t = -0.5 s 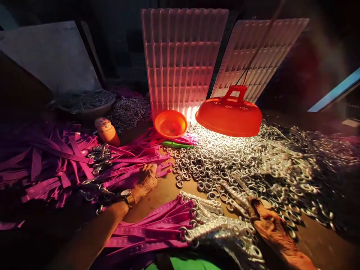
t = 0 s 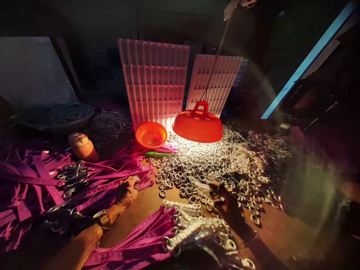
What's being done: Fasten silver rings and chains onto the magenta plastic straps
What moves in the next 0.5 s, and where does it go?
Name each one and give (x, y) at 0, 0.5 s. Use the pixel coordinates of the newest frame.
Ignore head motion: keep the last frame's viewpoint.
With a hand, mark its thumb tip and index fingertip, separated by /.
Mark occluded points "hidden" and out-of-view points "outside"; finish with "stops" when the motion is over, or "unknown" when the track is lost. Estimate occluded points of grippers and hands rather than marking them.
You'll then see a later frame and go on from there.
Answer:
magenta plastic strap: (125, 185) (164, 183)
left hand: (138, 183)/(140, 183) (161, 187)/(160, 181)
right hand: (215, 195)/(208, 186) (172, 187)/(170, 185)

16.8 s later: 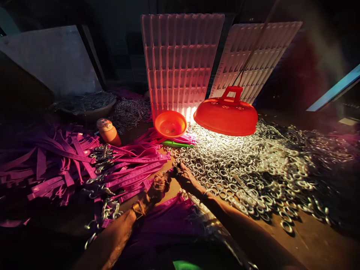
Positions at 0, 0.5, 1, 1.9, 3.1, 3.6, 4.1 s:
magenta plastic strap: (163, 184) (166, 174) (144, 207) (142, 203) (140, 200) (139, 216) (139, 222)
silver ring with chain: hidden (176, 171) (176, 186) (177, 223) (182, 222) (184, 243) (177, 245)
left hand: (173, 168)/(171, 177) (173, 171)/(169, 178) (181, 223)/(178, 240) (176, 212)/(172, 227) (174, 211)/(168, 225) (179, 239)/(174, 258) (182, 248)/(177, 267)

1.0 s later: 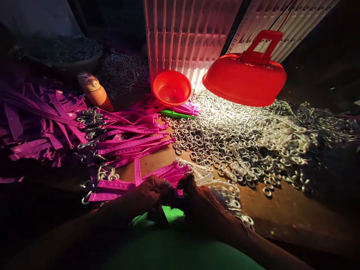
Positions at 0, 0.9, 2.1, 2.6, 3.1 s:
magenta plastic strap: (138, 173) (137, 169) (134, 166) (134, 180) (134, 185)
silver ring with chain: (173, 155) (172, 187) (177, 187) (177, 203) (170, 204)
left hand: (177, 188)/(172, 201) (172, 178)/(167, 190) (170, 177)/(163, 189) (174, 202)/(167, 214) (176, 208)/(170, 220)

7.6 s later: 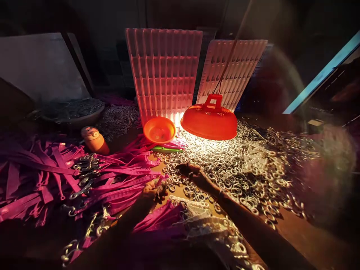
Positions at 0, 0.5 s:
magenta plastic strap: (159, 181) (159, 195)
silver ring with chain: (180, 170) (169, 184)
right hand: (181, 169)/(176, 168) (167, 185)/(160, 181)

